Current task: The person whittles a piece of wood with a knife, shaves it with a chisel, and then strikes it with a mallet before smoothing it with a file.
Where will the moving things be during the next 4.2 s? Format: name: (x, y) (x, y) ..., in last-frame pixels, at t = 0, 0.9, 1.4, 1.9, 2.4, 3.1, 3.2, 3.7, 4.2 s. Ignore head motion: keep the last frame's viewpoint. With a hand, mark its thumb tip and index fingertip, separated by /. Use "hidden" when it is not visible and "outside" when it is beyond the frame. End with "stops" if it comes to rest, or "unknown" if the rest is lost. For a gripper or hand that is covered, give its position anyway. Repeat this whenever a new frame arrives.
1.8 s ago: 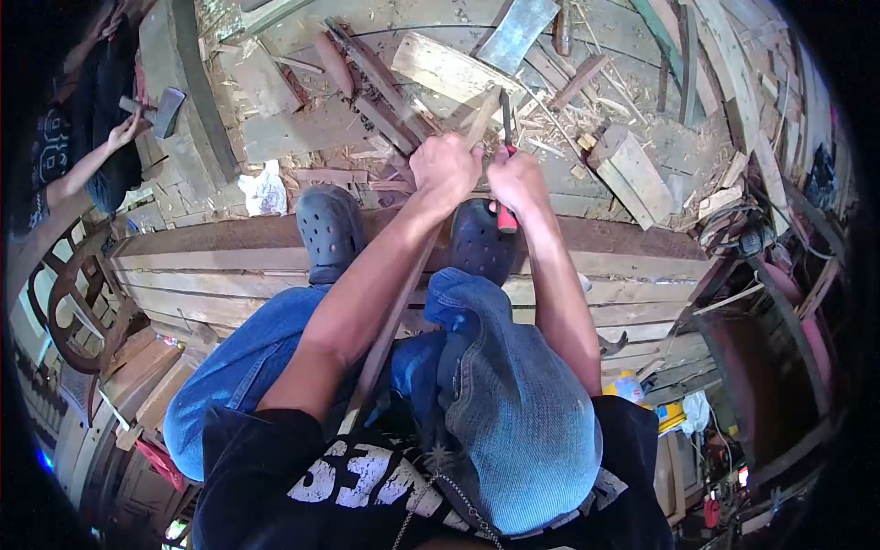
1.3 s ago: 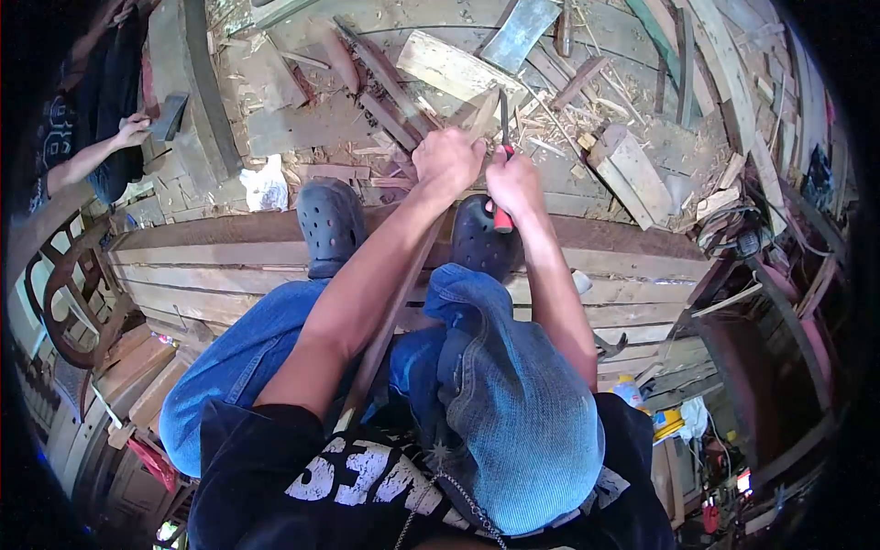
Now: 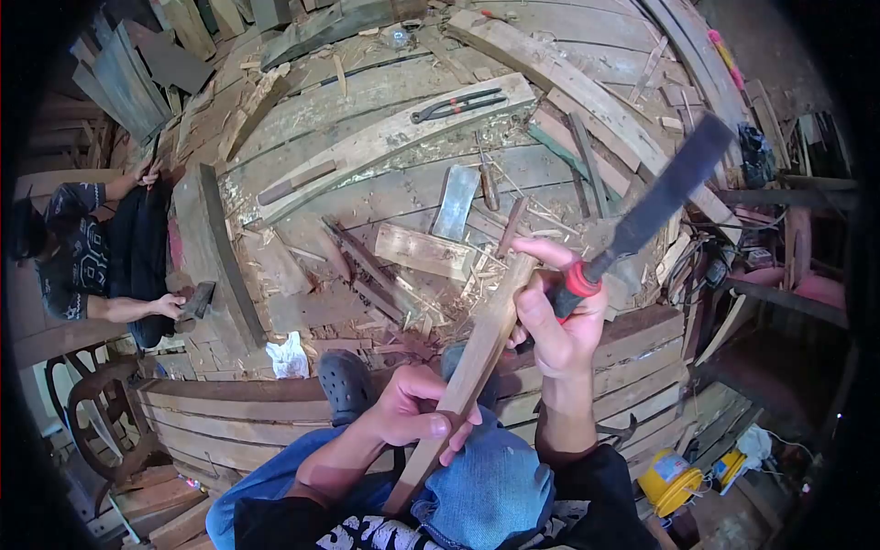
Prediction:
chisel with red and black handle: (594, 269) (640, 217) hidden hidden hidden hidden hidden hidden hidden
left hand: (446, 424)/(479, 420) (472, 375)/(511, 397) unknown
right hand: (516, 291)/(515, 241) (558, 233)/(549, 199) unknown

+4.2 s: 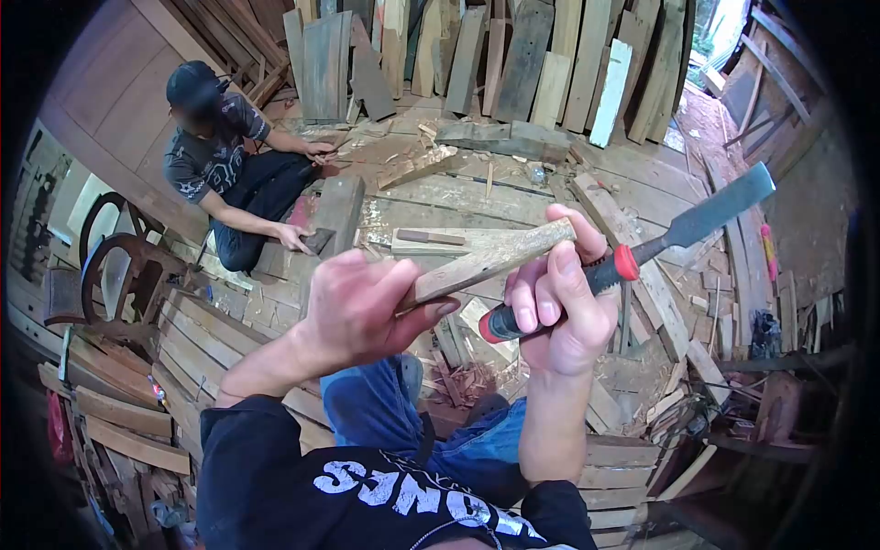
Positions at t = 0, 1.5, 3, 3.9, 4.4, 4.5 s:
long wooden stick: (426, 286) (469, 297) (469, 292) (474, 284) (440, 393) (434, 408)
chisel with red and black handle: (631, 260) (631, 249) (614, 241) (608, 226) (534, 364) (521, 384)
left hand: (441, 305)/(417, 287) (451, 275)/(432, 345) (493, 316)/(476, 299) (498, 291)/(472, 290) (508, 334)/(503, 345) (502, 346)/(496, 360)
right hand: (557, 252)/(544, 204) (569, 243)/(551, 205) (563, 220)/(547, 203) (554, 213)/(549, 197) (529, 364)/(528, 378) (517, 383)/(514, 397)

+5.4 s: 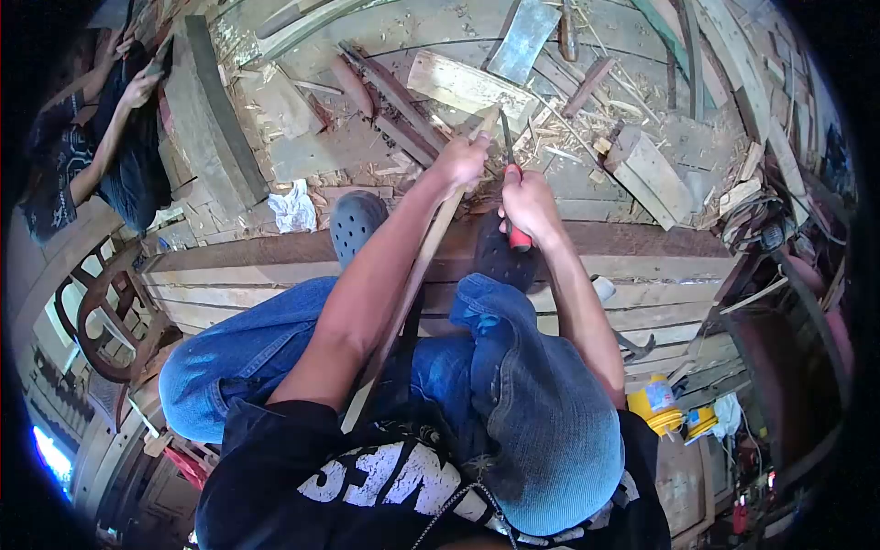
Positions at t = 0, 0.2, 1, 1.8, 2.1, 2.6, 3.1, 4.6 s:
right hand: (511, 167)/(506, 199) (507, 166)/(500, 201) (508, 170)/(501, 200) (496, 174)/(495, 194) (491, 182)/(500, 199) (472, 173)/(487, 178) (508, 170)/(509, 197) (508, 169)/(508, 195)

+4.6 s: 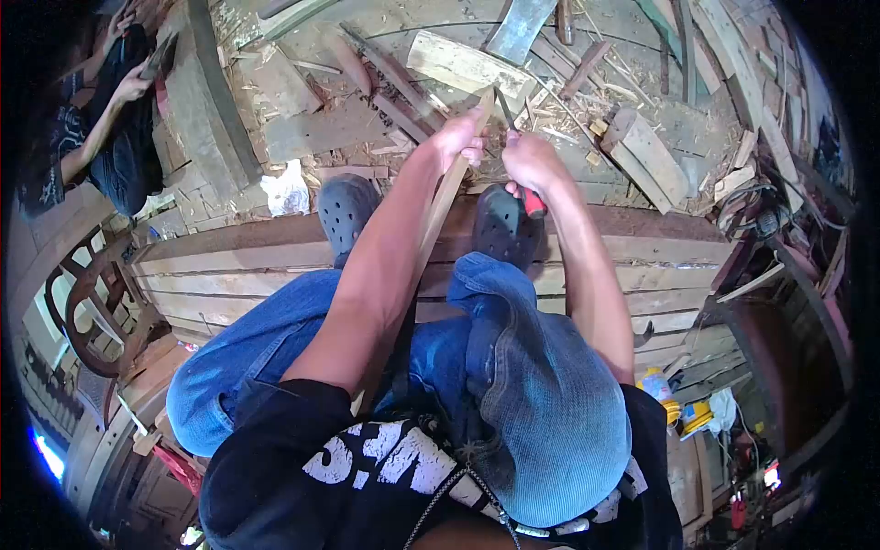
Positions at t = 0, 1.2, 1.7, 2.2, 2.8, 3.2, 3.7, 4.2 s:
left hand: (482, 105)/(487, 132) (482, 110)/(490, 135) (489, 108)/(497, 136) (485, 109)/(493, 136) (489, 110)/(498, 140) (499, 116)/(498, 135) (496, 130)/(486, 132) (495, 119)/(490, 120)
right hand: (508, 139)/(508, 166) (504, 140)/(502, 167) (490, 142)/(488, 157) (481, 130)/(480, 146) (484, 128)/(484, 154) (515, 144)/(517, 166) (513, 145)/(517, 167) (499, 134)/(500, 158)

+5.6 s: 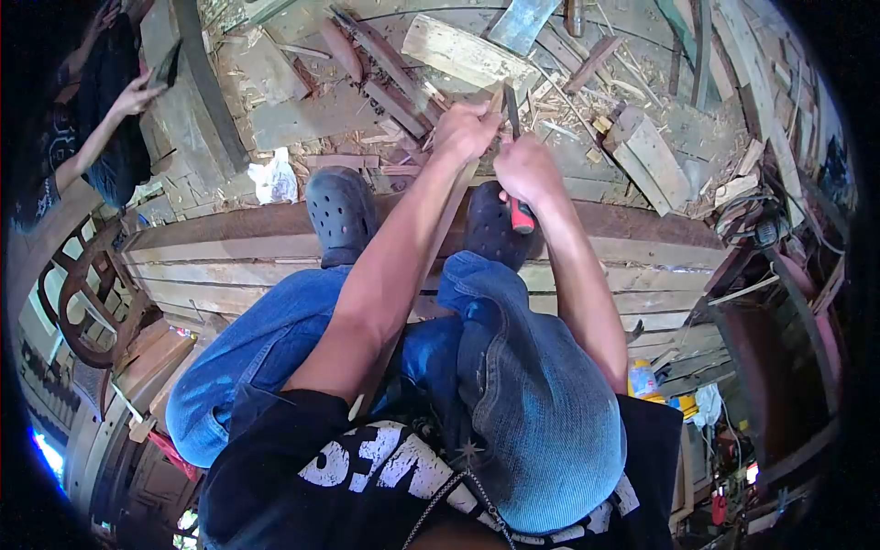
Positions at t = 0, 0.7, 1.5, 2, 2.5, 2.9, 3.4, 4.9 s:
right hand: (504, 144)/(503, 170) (492, 131)/(491, 160) (505, 130)/(504, 157) (494, 137)/(496, 157) (490, 127)/(495, 153) (507, 131)/(511, 161) (493, 143)/(496, 160) (507, 141)/(512, 164)

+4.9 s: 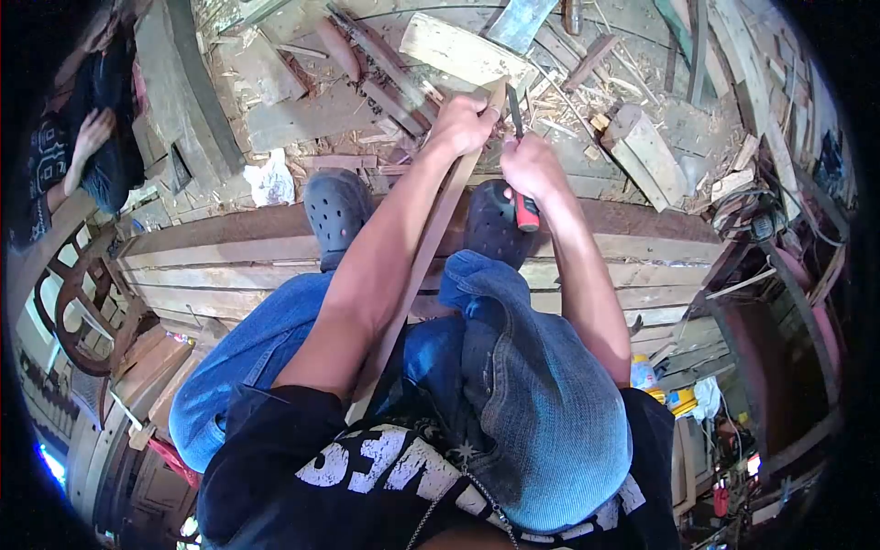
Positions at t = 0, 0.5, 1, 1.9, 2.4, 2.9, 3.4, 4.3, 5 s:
chisel with red and black handle: (520, 142) (512, 128) (522, 148) (521, 142) (520, 135) (511, 121) (517, 135) (521, 139) (515, 126)
left hand: (496, 114)/(487, 113) (495, 107)/(491, 116) (488, 98)/(500, 115) (490, 102)/(482, 107) (491, 98)/(481, 114) (498, 100)/(489, 112) (494, 98)/(487, 113) (495, 96)/(484, 109) (504, 101)/(493, 116)
right hand: (508, 139)/(513, 162) (492, 130)/(495, 157) (511, 142)/(514, 166) (514, 139)/(520, 145) (515, 135)/(525, 117) (501, 113)/(514, 106) (513, 141)/(521, 124) (515, 137)/(524, 117) (498, 117)/(516, 121)

